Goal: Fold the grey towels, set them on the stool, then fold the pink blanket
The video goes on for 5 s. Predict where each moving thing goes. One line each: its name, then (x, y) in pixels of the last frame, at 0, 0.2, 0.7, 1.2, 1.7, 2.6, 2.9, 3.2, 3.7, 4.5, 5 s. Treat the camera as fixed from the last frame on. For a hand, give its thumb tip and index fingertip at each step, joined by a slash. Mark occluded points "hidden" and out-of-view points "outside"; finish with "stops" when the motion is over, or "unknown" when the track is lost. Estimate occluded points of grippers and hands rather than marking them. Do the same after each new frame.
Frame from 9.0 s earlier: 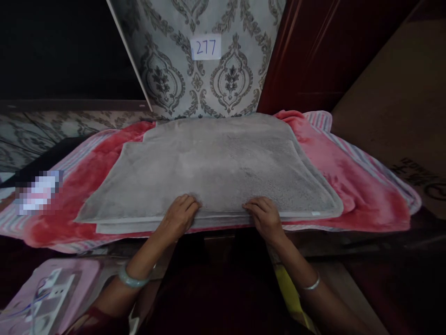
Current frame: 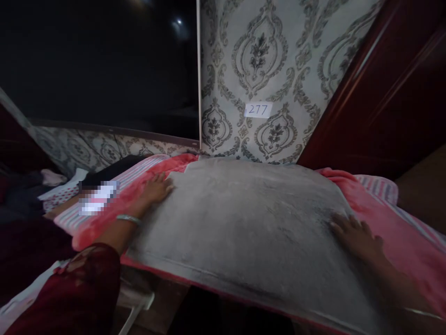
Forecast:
left hand: (173, 184)/(172, 179) (194, 212)/(196, 197) (156, 219)/(157, 206) (204, 268)/(205, 253) (200, 264)/(193, 265) (220, 239)/(222, 218) (222, 245)/(224, 225) (218, 251)/(219, 231) (244, 251)/(245, 230) (210, 234)/(213, 219) (197, 230)/(193, 213)
right hand: (329, 219)/(330, 213) (294, 234)/(291, 218) (345, 281)/(340, 258) (275, 286)/(271, 260) (303, 301)/(294, 292) (288, 254)/(289, 232) (288, 266)/(284, 244) (297, 296)/(290, 267) (261, 243)/(258, 223) (256, 252)/(248, 237) (230, 258)/(226, 235)

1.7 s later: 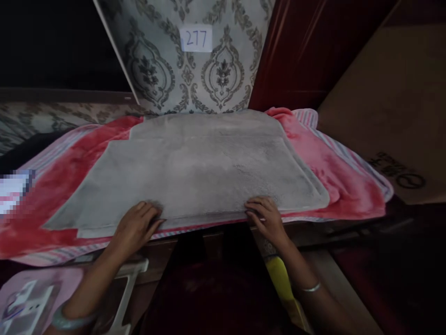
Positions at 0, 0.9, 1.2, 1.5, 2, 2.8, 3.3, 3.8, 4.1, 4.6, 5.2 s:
left hand: (164, 219)/(158, 223) (181, 193)/(179, 176) (184, 199)/(184, 182) (181, 204)/(180, 188) (205, 195)/(203, 179) (166, 192)/(168, 178) (157, 195)/(148, 181) (146, 210)/(132, 198) (111, 209)/(107, 198) (111, 210)/(102, 197) (179, 181)/(175, 168)
right hand: (250, 211)/(244, 208) (240, 186)/(239, 169) (241, 194)/(237, 180) (248, 211)/(242, 194) (218, 185)/(214, 170) (212, 191)/(205, 183) (194, 206)/(187, 190) (202, 220)/(192, 204) (173, 199)/(166, 188) (161, 233)/(150, 215) (246, 180)/(249, 166)

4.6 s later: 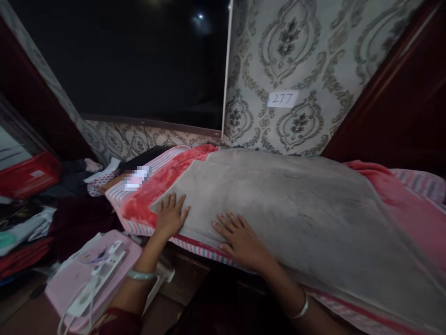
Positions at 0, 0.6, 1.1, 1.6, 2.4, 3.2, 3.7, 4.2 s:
left hand: (186, 208)/(183, 196) (240, 204)/(239, 191) (241, 203)/(238, 191) (238, 205)/(237, 192) (237, 206)/(236, 192) (242, 210)/(240, 196) (227, 190)/(226, 180) (211, 188)/(206, 177)
right hand: (218, 246)/(212, 225) (318, 231)/(324, 216) (374, 254)/(372, 242) (373, 252)/(388, 242) (336, 207)/(343, 199) (380, 256)/(386, 244) (315, 213)/(317, 203) (309, 218)/(312, 207)

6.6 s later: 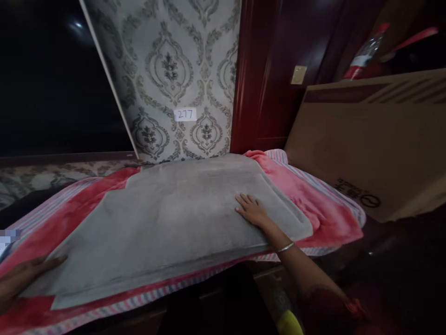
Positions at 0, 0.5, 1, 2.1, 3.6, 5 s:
grey towel: hidden hidden (199, 218) (184, 217) (202, 211) (203, 212)
right hand: (237, 209)/(237, 198) (270, 213)/(270, 204) (270, 213)/(269, 204) (205, 199)/(206, 191) (227, 210)/(228, 195) (232, 216)/(230, 202)

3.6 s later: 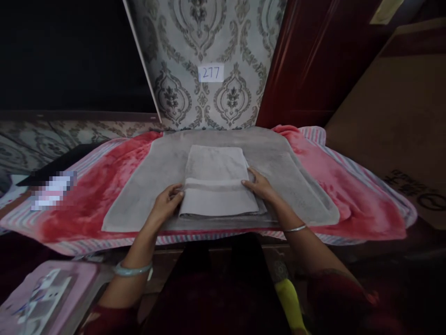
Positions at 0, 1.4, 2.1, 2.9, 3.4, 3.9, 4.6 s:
left hand: (184, 191)/(183, 185) (178, 219)/(183, 200) (183, 186)/(179, 176) (220, 169)/(221, 161) (237, 160)/(238, 154) (238, 159)/(239, 154) (221, 162)/(225, 157)
right hand: (242, 182)/(245, 168) (247, 188)/(246, 175) (245, 188)/(243, 174) (223, 194)/(225, 178) (223, 195)/(225, 178) (224, 195)/(226, 179) (212, 195)/(210, 180)

